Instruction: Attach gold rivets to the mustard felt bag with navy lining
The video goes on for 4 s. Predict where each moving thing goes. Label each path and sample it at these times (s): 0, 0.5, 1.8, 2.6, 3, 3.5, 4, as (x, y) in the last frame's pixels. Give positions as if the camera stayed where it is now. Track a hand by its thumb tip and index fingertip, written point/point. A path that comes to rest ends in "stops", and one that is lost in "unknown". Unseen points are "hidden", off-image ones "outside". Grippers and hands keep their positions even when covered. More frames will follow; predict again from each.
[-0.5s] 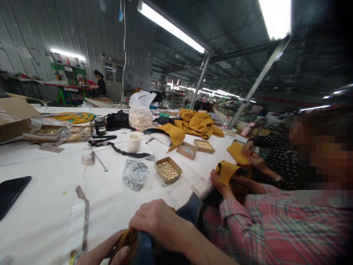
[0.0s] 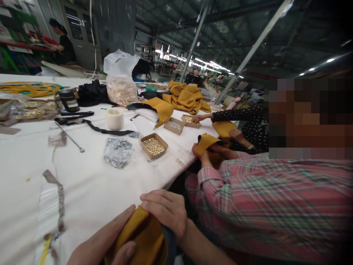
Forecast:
mustard felt bag with navy lining: (145, 239) (155, 202) (150, 205) (151, 203) (152, 206) (159, 222) (160, 250)
small gold rivet: hidden hidden hidden hidden hidden (147, 190) (151, 211)
right hand: (151, 216)/(142, 204) (161, 184)/(157, 182) (159, 188)/(152, 186) (160, 187)/(153, 188) (162, 190)/(154, 190) (169, 196)/(158, 196) (162, 215)/(152, 212)

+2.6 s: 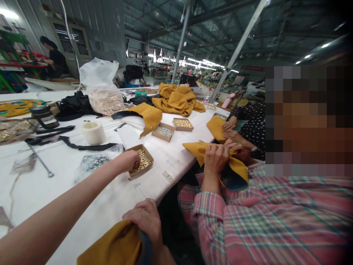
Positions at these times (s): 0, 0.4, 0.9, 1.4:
mustard felt bag with navy lining: (117, 246) (117, 251) outside outside
small gold rivet: hidden hidden (111, 229) (110, 264)
left hand: (140, 166)/(136, 165) (139, 155)/(138, 158) (115, 221)/(114, 222) (112, 264)/(119, 261)
right hand: (132, 220)/(125, 221) (134, 224)/(126, 224) (136, 237)/(124, 238) outside

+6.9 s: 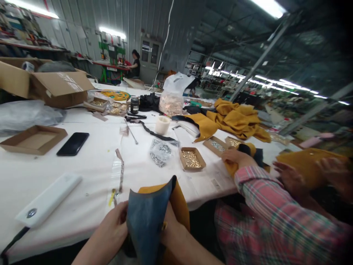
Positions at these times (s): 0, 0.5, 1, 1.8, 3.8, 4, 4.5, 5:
mustard felt bag with navy lining: (156, 219) (175, 209) (181, 204) (176, 204) (186, 215) (185, 212) (188, 213) (194, 230)
left hand: (139, 213)/(141, 208) (165, 209)/(161, 188) (170, 198)/(166, 190) (166, 198)/(164, 201) unknown

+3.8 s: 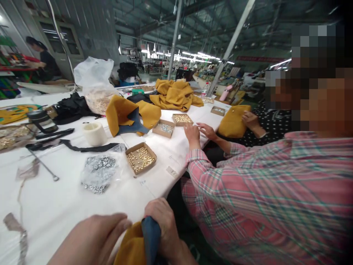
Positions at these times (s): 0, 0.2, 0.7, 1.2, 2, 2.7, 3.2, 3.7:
mustard felt bag with navy lining: (139, 243) (138, 239) (142, 238) outside outside outside outside outside
small gold rivet: hidden hidden hidden (138, 196) outside (117, 252) hidden hidden
right hand: (147, 218)/(147, 224) (148, 216)/(148, 222) (150, 217)/(148, 223) (155, 234)/(151, 238) (132, 257)/outside (123, 249)/(121, 258) (123, 223)/(122, 220) (101, 212)/(105, 190)

